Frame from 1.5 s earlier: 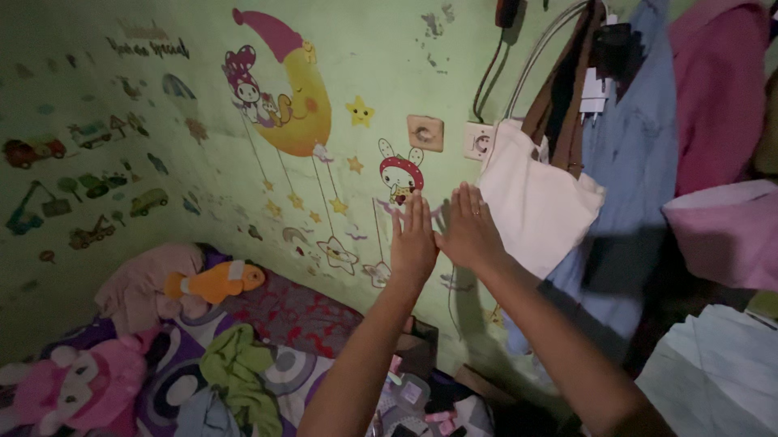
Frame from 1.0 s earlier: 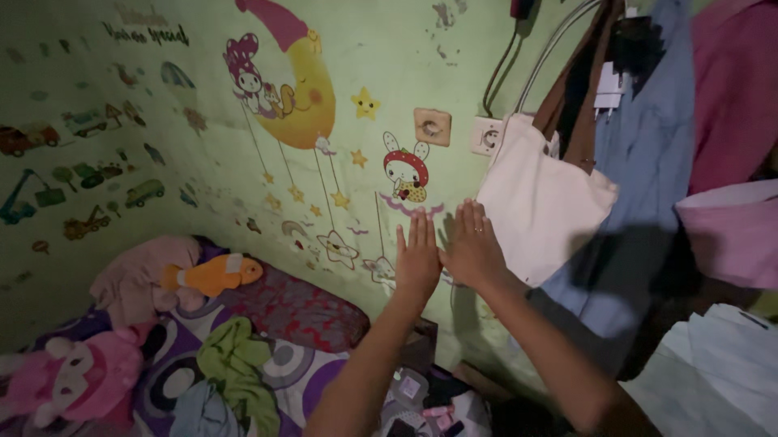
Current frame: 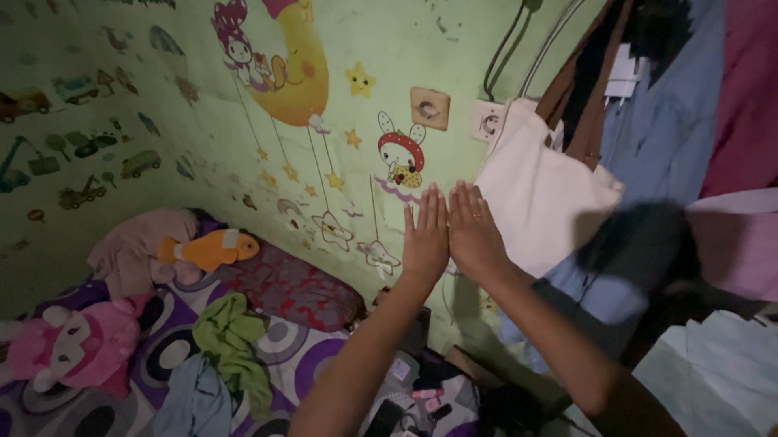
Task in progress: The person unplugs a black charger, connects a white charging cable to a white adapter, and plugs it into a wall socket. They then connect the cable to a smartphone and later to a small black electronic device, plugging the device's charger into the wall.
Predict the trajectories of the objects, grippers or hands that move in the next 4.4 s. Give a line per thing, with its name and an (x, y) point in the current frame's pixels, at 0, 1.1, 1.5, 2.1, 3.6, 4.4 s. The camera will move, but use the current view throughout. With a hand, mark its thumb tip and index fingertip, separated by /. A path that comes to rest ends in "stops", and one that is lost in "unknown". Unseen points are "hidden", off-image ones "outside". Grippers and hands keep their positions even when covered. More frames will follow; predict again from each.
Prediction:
black charger with white cable: (660, 27) outside outside (579, 35) (370, 153) (376, 158)
left hand: (443, 229)/(441, 194) (585, 73)/(579, 36) (547, 46)/outside (518, 59)/(520, 55) (362, 174)/(357, 170) (379, 197)/(342, 176)
right hand: (454, 223)/(456, 189) (640, 6)/outside outside (566, 68)/(558, 5) (378, 148)/(379, 160) (382, 167)/(368, 156)

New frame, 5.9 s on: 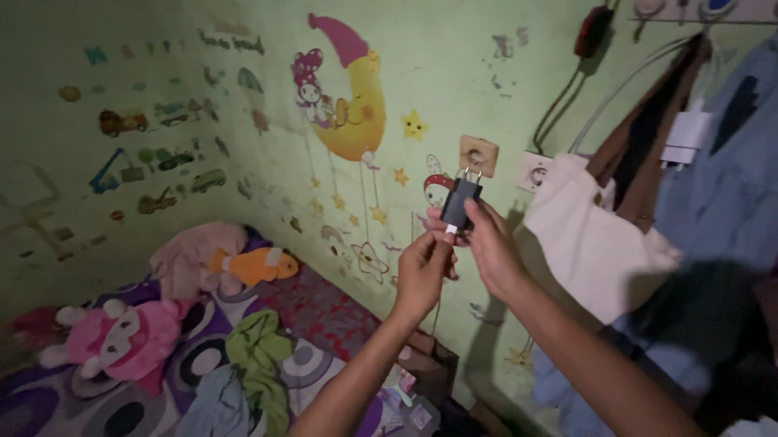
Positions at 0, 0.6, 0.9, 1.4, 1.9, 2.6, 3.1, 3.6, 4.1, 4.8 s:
black charger with white cable: (461, 203) (505, 200) (509, 191) (513, 187) (483, 162) (486, 153) (440, 148) (328, 154) (214, 205) (361, 220)
white charger with white cable: (686, 137) (686, 137) (691, 136) (726, 105) (646, 141) (546, 192) (496, 171) (405, 184) (271, 223) (395, 205)
left hand: (449, 237)/(458, 247) (486, 231)/(500, 246) (495, 228)/(508, 239) (502, 224)/(516, 232) (477, 199)/(490, 206) (473, 196)/(490, 207) (435, 197)/(454, 208) (330, 212)/(352, 217) (226, 264)/(242, 276) (346, 226)/(371, 240)
right hand: (472, 202)/(448, 204) (528, 202)/(493, 200) (691, 133)/(714, 118) (708, 114)/(751, 92) (640, 140)/(639, 109) (542, 201)/(551, 151) (506, 167)/(494, 144) (417, 190)/(404, 182) (275, 209)/(268, 215) (379, 200)/(381, 205)

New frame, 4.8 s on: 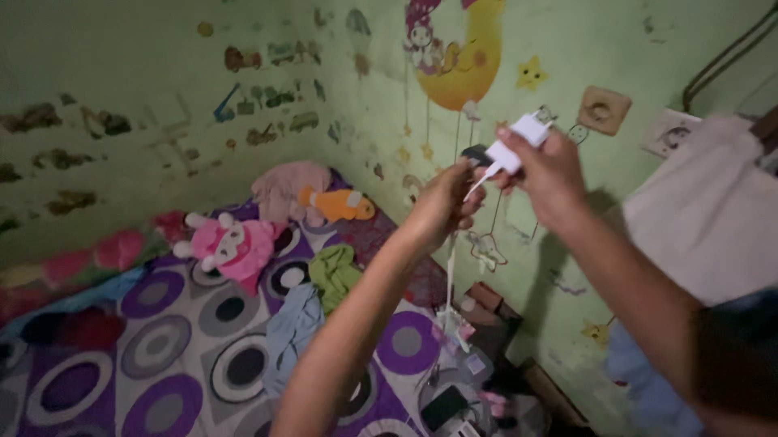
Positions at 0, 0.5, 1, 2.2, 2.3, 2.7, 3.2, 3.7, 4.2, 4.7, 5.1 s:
black charger with white cable: (477, 155) (511, 152) (528, 154) (497, 139) (495, 121) (497, 78) (337, 134) (398, 216) (415, 233) (428, 251) hidden
white charger with white cable: (517, 143) (558, 139) (570, 155) (540, 128) (538, 99) (544, 39) (370, 108) (440, 211) (452, 226) (518, 204) (452, 237)
left hand: (461, 160)/(483, 178) (503, 159)/(512, 188) (539, 174)/(542, 190) (513, 154)/(519, 170) (512, 137)/(523, 150) (506, 95)/(522, 112) (355, 145)/(367, 161) (415, 236)/(420, 244) (430, 251)/(434, 261) (429, 262)/(432, 273) (413, 237)/(433, 254)
right hand: (503, 135)/(502, 141) (544, 127)/(542, 140) (710, 103)/(676, 125) outside (696, 38)/(701, 22) (565, 101)/(566, 78) (588, 199)/(578, 196) (441, 208)/(429, 215) (448, 218)/(441, 224) (534, 185)/(522, 206) (454, 229)/(440, 234)

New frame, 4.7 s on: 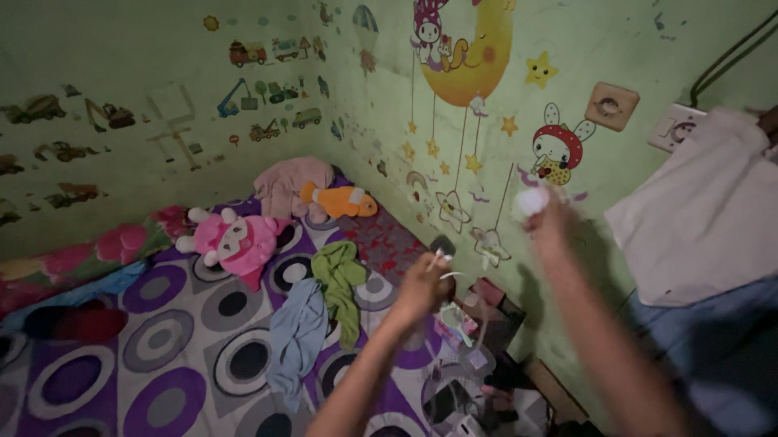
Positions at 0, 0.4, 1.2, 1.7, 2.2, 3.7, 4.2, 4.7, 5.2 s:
black charger with white cable: (441, 246) hidden hidden hidden hidden (392, 235) (399, 228) (411, 229) (422, 228)
white charger with white cable: (531, 202) (467, 232) (426, 225) (348, 211) (335, 254) (411, 218) (421, 215) (429, 219) (444, 223)
left hand: (442, 257)/(445, 268) (427, 232)/(447, 250) (414, 228)/(426, 244) (339, 216)/(353, 230) (323, 259)/(347, 271) (406, 222)/(436, 227) (419, 222)/(429, 224) (426, 227)/(431, 228) (445, 233)/(442, 229)
right hand: (548, 183)/(535, 204) (470, 224)/(454, 229) (480, 295)/(477, 297) (576, 333)/(570, 335) (631, 271)/(611, 271) (434, 251)/(435, 253) (437, 252)/(437, 260) (444, 254)/(440, 263) (465, 250)/(463, 244)

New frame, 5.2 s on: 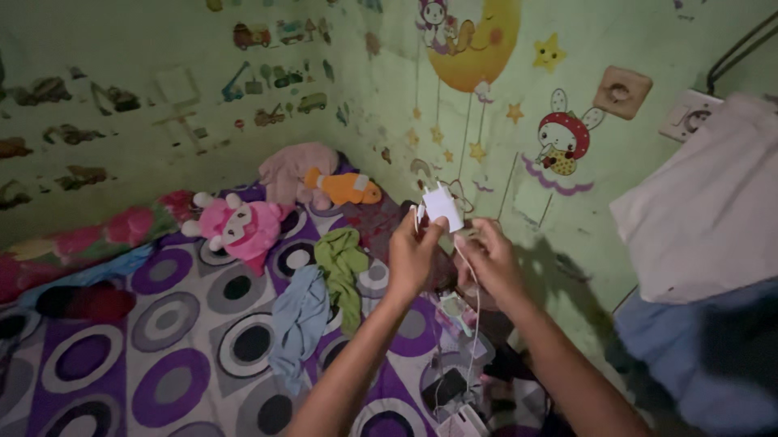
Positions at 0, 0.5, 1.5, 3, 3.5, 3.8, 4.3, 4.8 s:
black charger with white cable: (419, 215) (399, 254) (368, 316) (375, 409) (386, 412) (383, 413) stops
white charger with white cable: (442, 210) (570, 174) (604, 109) hidden hidden hidden hidden hidden
black smartphone: (444, 390) (444, 390) (444, 390) (444, 390) (444, 390) (444, 390) (459, 394) (437, 324)
left hand: (442, 220)/(440, 216) (401, 231)/(412, 236) (356, 327)/(367, 340) (384, 421)/(373, 423) (383, 417)/(378, 422) (393, 406)/(391, 399) (449, 405)/(442, 389) (433, 342)/(431, 339)
right hand: (463, 237)/(461, 231) (570, 186)/(561, 181) (597, 108)/(589, 116) (523, 363)/(520, 369) outside outside (501, 389)/(493, 393) (467, 315)/(468, 317)

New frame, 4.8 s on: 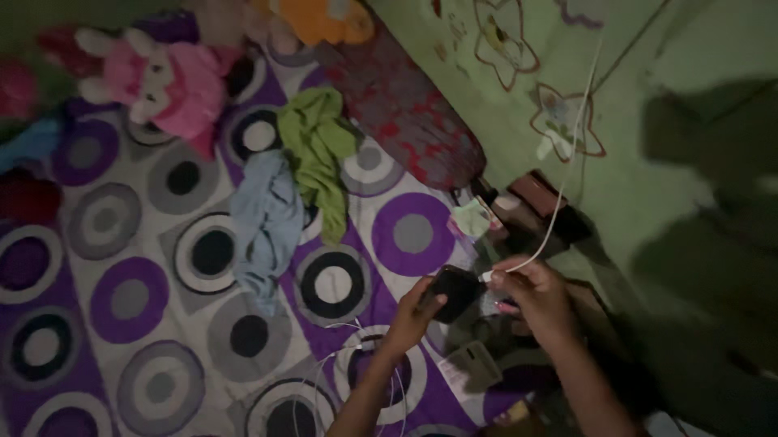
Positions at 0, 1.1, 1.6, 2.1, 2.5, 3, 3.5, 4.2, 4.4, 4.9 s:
black smartphone: (452, 294) (405, 373) (445, 322) (468, 281) (472, 280) (463, 288) (453, 301) (439, 305) (445, 305) (473, 302)
left hand: (443, 298)/(440, 288) (403, 328)/(396, 292) (412, 286)/(415, 268) (388, 261)/(414, 249) (391, 255)/(414, 246) (381, 266)/(404, 250) (371, 270)/(397, 254) (351, 269)/(387, 264) (355, 270)/(388, 261) (406, 269)/(426, 265)
right hand: (501, 276)/(500, 272) (482, 278)/(477, 274) (497, 244)/(488, 245) (554, 256)/(525, 248) (557, 261)/(527, 263) (548, 267)/(515, 268) (538, 278)/(511, 272) (523, 284)/(513, 282) (528, 289)/(518, 284) (524, 326)/(514, 320)

